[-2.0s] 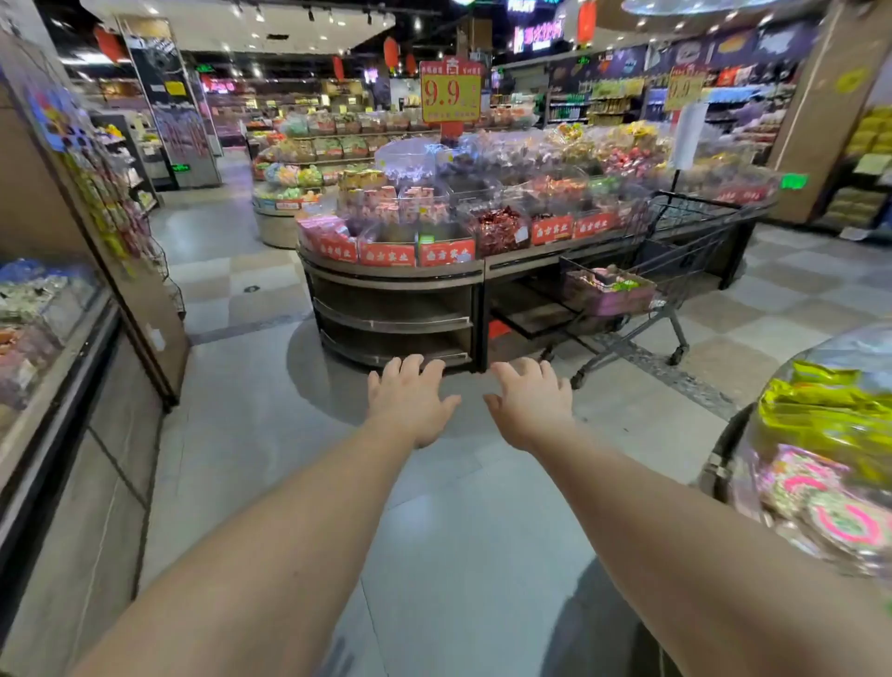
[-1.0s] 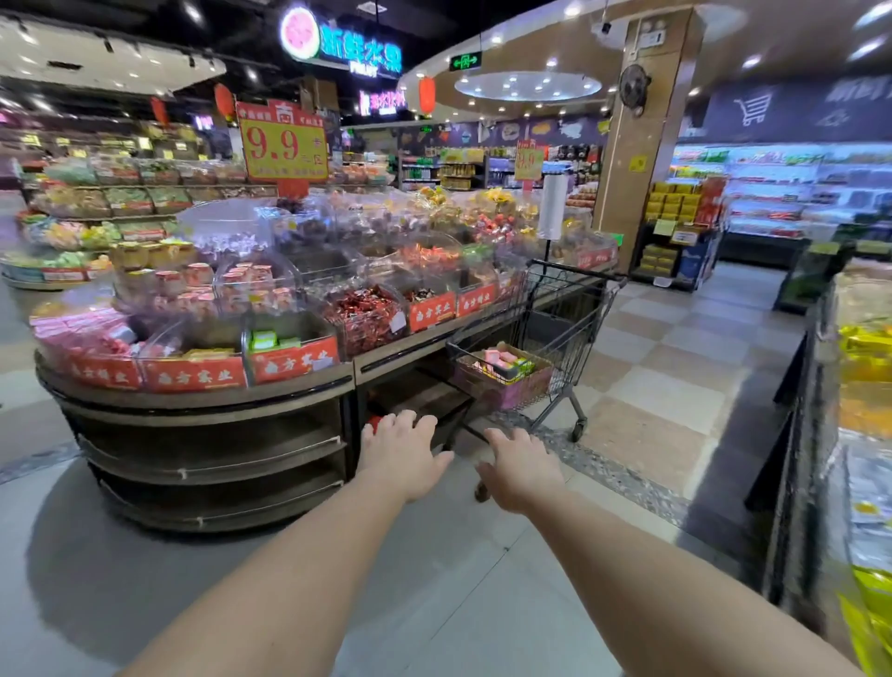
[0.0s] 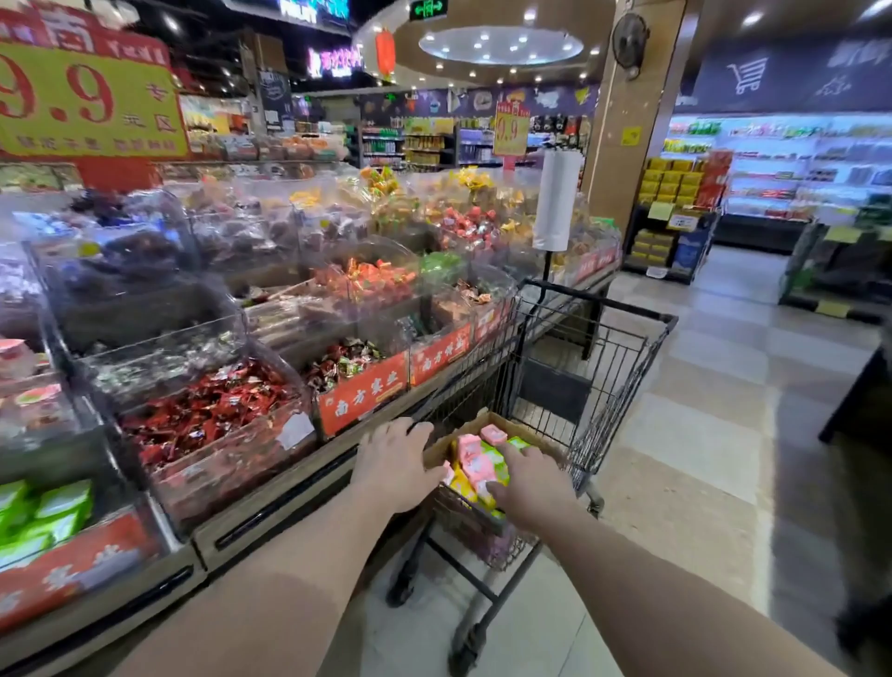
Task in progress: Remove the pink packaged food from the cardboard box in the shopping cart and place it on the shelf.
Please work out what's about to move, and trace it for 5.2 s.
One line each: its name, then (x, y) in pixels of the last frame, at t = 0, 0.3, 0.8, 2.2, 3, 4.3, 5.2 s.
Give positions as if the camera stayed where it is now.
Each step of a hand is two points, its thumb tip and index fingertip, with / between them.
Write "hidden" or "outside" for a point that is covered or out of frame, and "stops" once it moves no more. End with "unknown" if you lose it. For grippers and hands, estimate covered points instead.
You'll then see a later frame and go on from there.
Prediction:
pink lidded snack tub: hidden (446, 475) (446, 475) (458, 456) (451, 459) outside outside
pink lidded snack tub: (468, 445) (468, 445) (468, 445) (482, 448) (480, 448) outside outside
left hand: (449, 464)/(430, 420) (466, 416)/(453, 385) (465, 412)/(452, 394) (469, 451)/(451, 450) (459, 449)/(445, 449) outside outside
right hand: (485, 481)/(497, 440) (503, 428)/(511, 400) (507, 414)/(504, 394) (480, 447)/(469, 430) (488, 456)/(481, 440) outside outside

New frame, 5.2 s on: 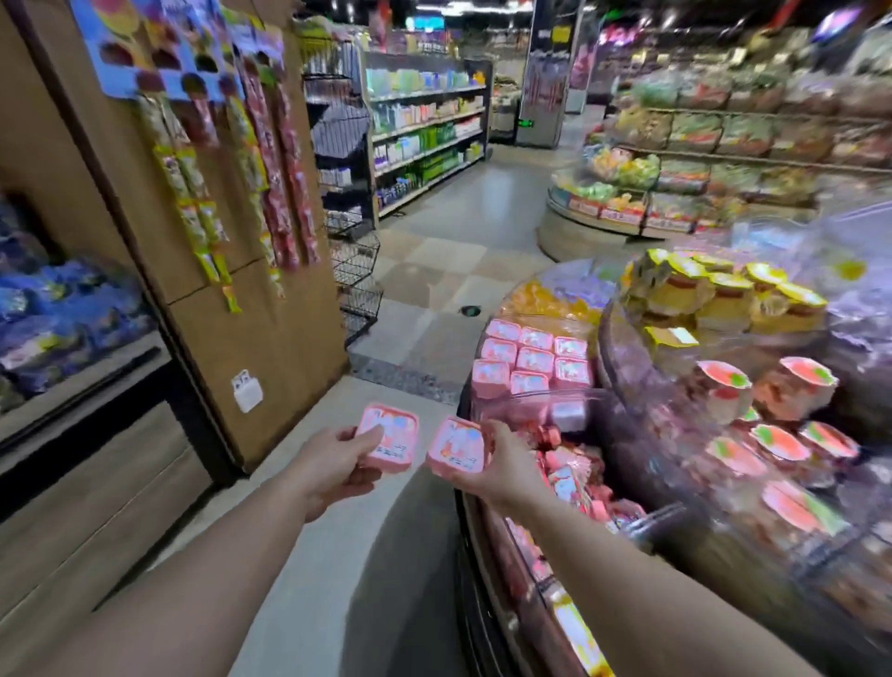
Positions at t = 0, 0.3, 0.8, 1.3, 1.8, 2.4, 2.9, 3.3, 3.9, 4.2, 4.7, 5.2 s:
pink lidded snack tub: (389, 436) (435, 357) (504, 295) (537, 289) (539, 286) (540, 289) (537, 300) (528, 311) (535, 310) (533, 308) hidden hidden
pink lidded snack tub: (459, 445) (500, 381) (559, 330) (571, 323) (571, 327) (577, 333) (568, 315) (568, 315) (568, 315) (568, 315) hidden hidden
left hand: (384, 430)/(384, 441) (434, 354)/(433, 364) (504, 297)/(500, 307) (543, 291)/(541, 305) (545, 292)/(544, 299) (546, 294)/(546, 302) (542, 300)/(542, 313) (529, 314)/(541, 316) (534, 311)/(558, 311) (572, 359)/(599, 351) outside unknown
right hand: (435, 474)/(473, 434) (479, 396)/(519, 372) (536, 332)/(578, 333) (545, 320)/(584, 333) (567, 326)/(574, 345) (572, 335)/(582, 347) (547, 318)/(550, 322) (550, 321)/(563, 327) (550, 329)/(554, 334) (576, 378)/(622, 388) outside unknown

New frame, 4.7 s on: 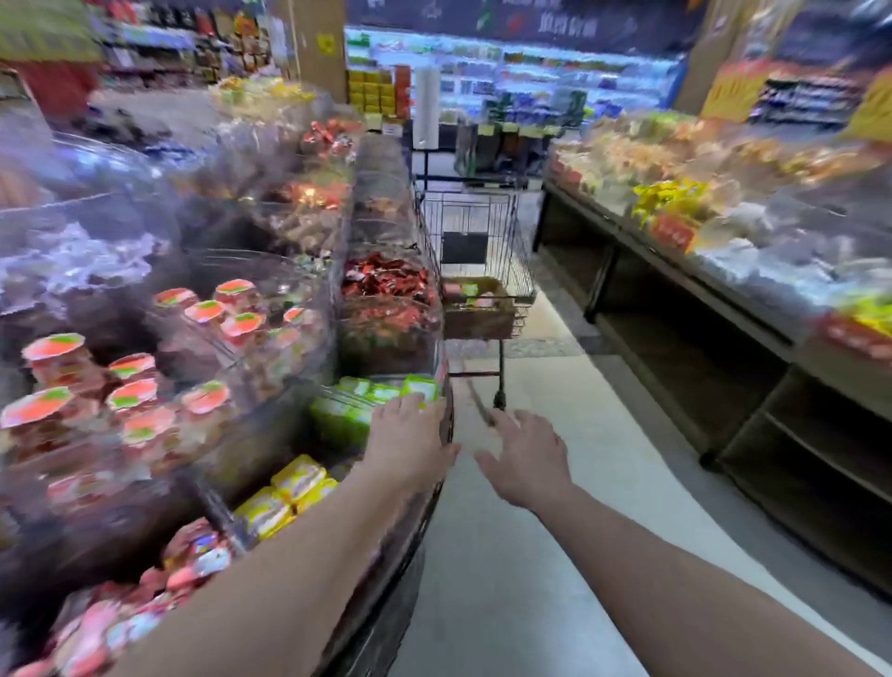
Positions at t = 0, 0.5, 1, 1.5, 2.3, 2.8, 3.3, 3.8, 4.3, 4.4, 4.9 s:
pink lidded snack tub: hidden hidden hidden (496, 256) (466, 295) (470, 313) (470, 309) (470, 272) (476, 244) (478, 246) (449, 390)
pink lidded snack tub: hidden hidden (488, 300) (488, 300) (484, 296) (484, 305) (487, 304) (483, 269) (483, 242) (481, 245) (442, 354)
left hand: (460, 444)/(441, 406) (526, 323)/(515, 305) (523, 273)/(514, 258) (506, 254)/(492, 248) (471, 283)/(460, 298) (476, 308)/(464, 311) (478, 306)/(463, 309) (476, 274)/(463, 269) (498, 247)/(465, 241) (501, 248)/(466, 244) (485, 378)/(431, 383)
right hand: (478, 445)/(494, 406) (536, 315)/(547, 301) (538, 273)/(542, 264) (523, 259)/(522, 250) (488, 292)/(480, 290) (491, 300)/(484, 300) (494, 301)/(482, 297) (493, 273)/(479, 264) (496, 255)/(475, 238) (496, 257)/(472, 238) (477, 371)/(422, 342)

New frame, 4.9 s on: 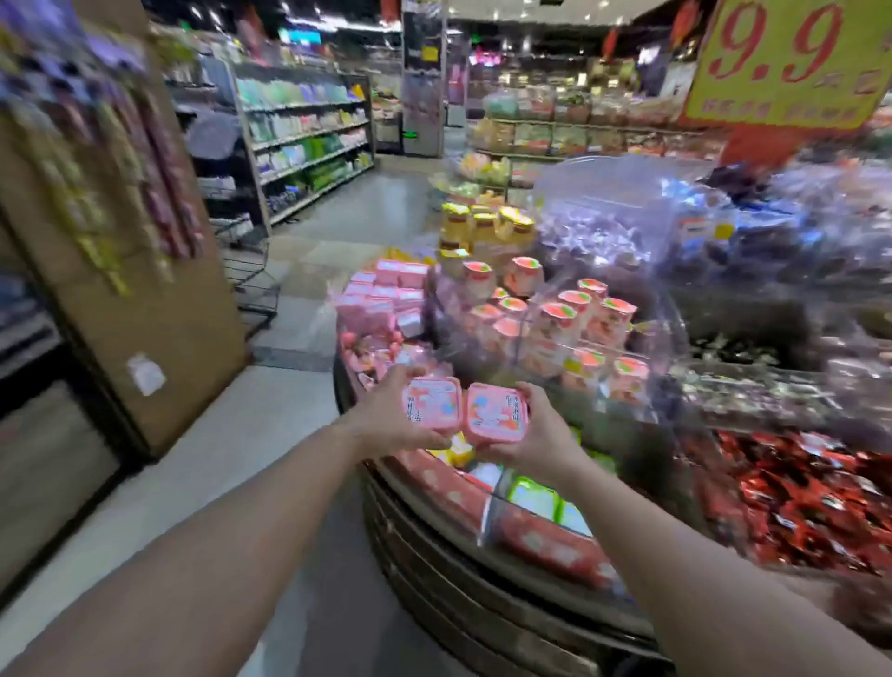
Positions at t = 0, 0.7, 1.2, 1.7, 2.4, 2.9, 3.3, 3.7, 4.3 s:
pink lidded snack tub: (432, 403) (281, 297) (347, 259) (356, 247) (352, 262) (358, 270) (369, 275) (372, 275) hidden
pink lidded snack tub: (496, 415) (325, 304) (381, 274) (397, 273) stops
left hand: (449, 445)/(426, 373) (287, 312)/(277, 283) (342, 270)/(347, 249) (346, 257)/(361, 239) (336, 265)/(370, 254) (350, 267)/(365, 268) (362, 265)/(377, 255) (368, 268)/(385, 265) (418, 375)/(456, 357)
right hand: (476, 455)/(507, 391) (313, 324)/(332, 293) (360, 279)/(392, 268) (386, 272)/(403, 276) (358, 251)/(365, 254) (357, 263)/(371, 269) (370, 282)/(369, 288) (378, 278)/(388, 284) (417, 381)/(457, 391)

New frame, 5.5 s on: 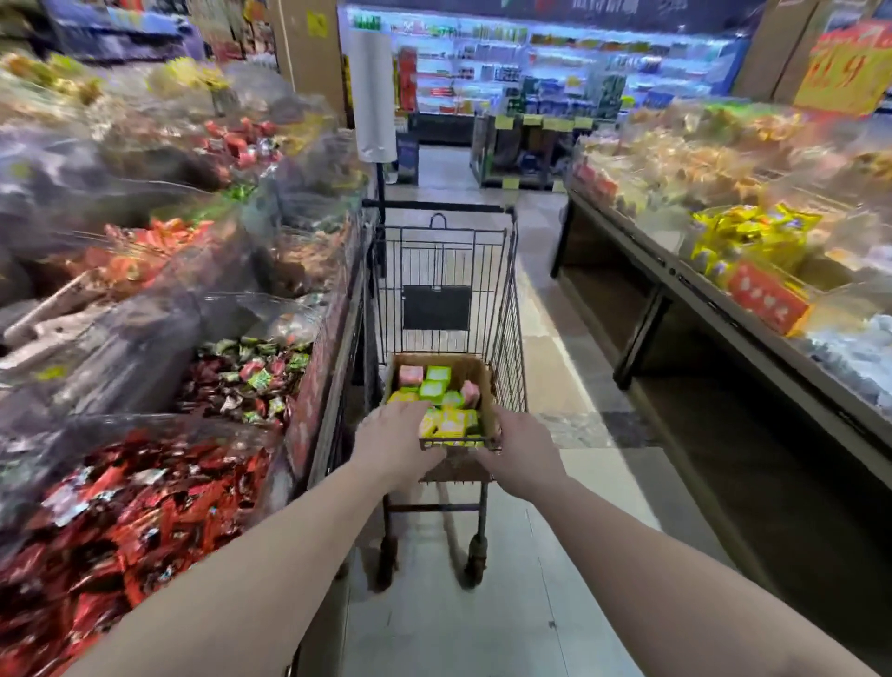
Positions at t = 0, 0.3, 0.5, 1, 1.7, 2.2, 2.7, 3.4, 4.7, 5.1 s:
pink lidded snack tub: (470, 392) (470, 392) (470, 392) (470, 392) (465, 392) (441, 370) (408, 410) (410, 382) hidden hidden
pink lidded snack tub: (410, 375) (410, 375) (410, 375) (410, 375) (410, 375) (410, 375) (410, 370) (427, 355) hidden hidden
left hand: (445, 447)/(427, 399) (445, 380)/(421, 352) (432, 366)/(406, 344) (424, 355)/(405, 343) (447, 389)/(420, 390) (457, 372)/(422, 363) (426, 403)/(392, 401) (429, 377)/(396, 372) unknown
right hand: (469, 453)/(482, 423) (503, 373)/(510, 346) (479, 364)/(483, 339) (462, 361)/(464, 340) (466, 395)/(464, 378) (453, 359)/(439, 358) (416, 375)/(418, 357) (439, 365)/(424, 349) unknown

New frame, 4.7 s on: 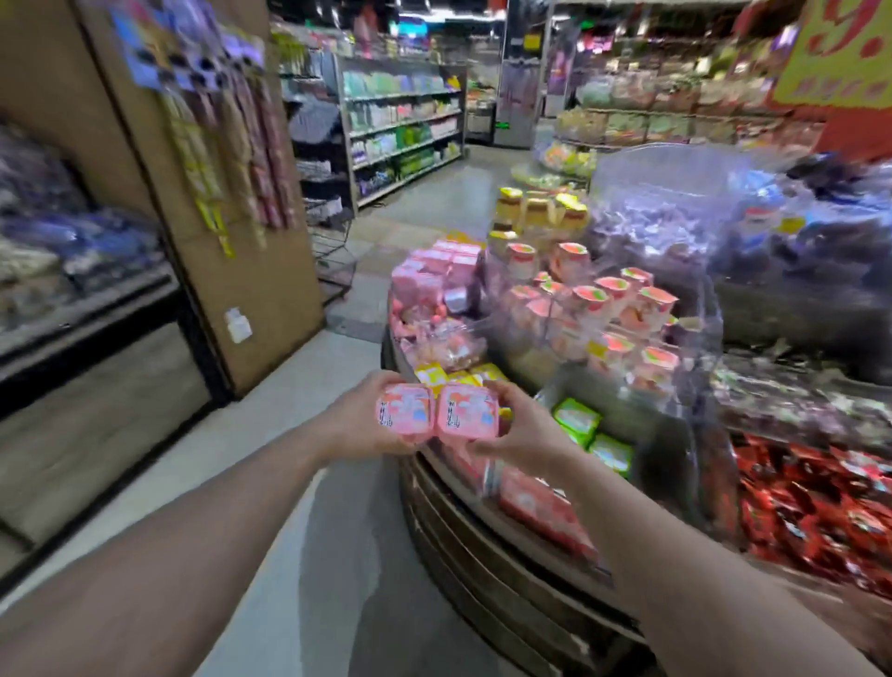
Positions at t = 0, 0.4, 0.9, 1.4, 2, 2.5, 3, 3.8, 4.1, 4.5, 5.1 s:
pink lidded snack tub: (404, 410) (314, 311) (337, 239) (384, 235) (405, 238) (410, 227) (411, 228) (402, 229) (394, 231) (402, 240) (408, 250)
pink lidded snack tub: (468, 413) (360, 308) (368, 235) (382, 214) (379, 203) (381, 197) (384, 189) (359, 155) stops
left hand: (418, 449)/(404, 382) (323, 329)/(311, 293) (341, 251)/(335, 233) (373, 244)/(388, 232) (391, 242)/(415, 235) (395, 231)/(420, 225) (396, 230)/(423, 225) (387, 226)/(418, 222) (383, 232)/(415, 227) (393, 232)/(418, 223) (399, 242)/(423, 239)
right hand: (469, 453)/(481, 391) (362, 336)/(378, 301) (370, 256)/(387, 237) (386, 244)/(418, 241) (405, 242)/(414, 253) (401, 252)/(405, 254) (412, 242)/(415, 251) (396, 232)/(398, 239) (390, 226)/(395, 233) (397, 237)/(399, 246) (398, 247)/(412, 256)

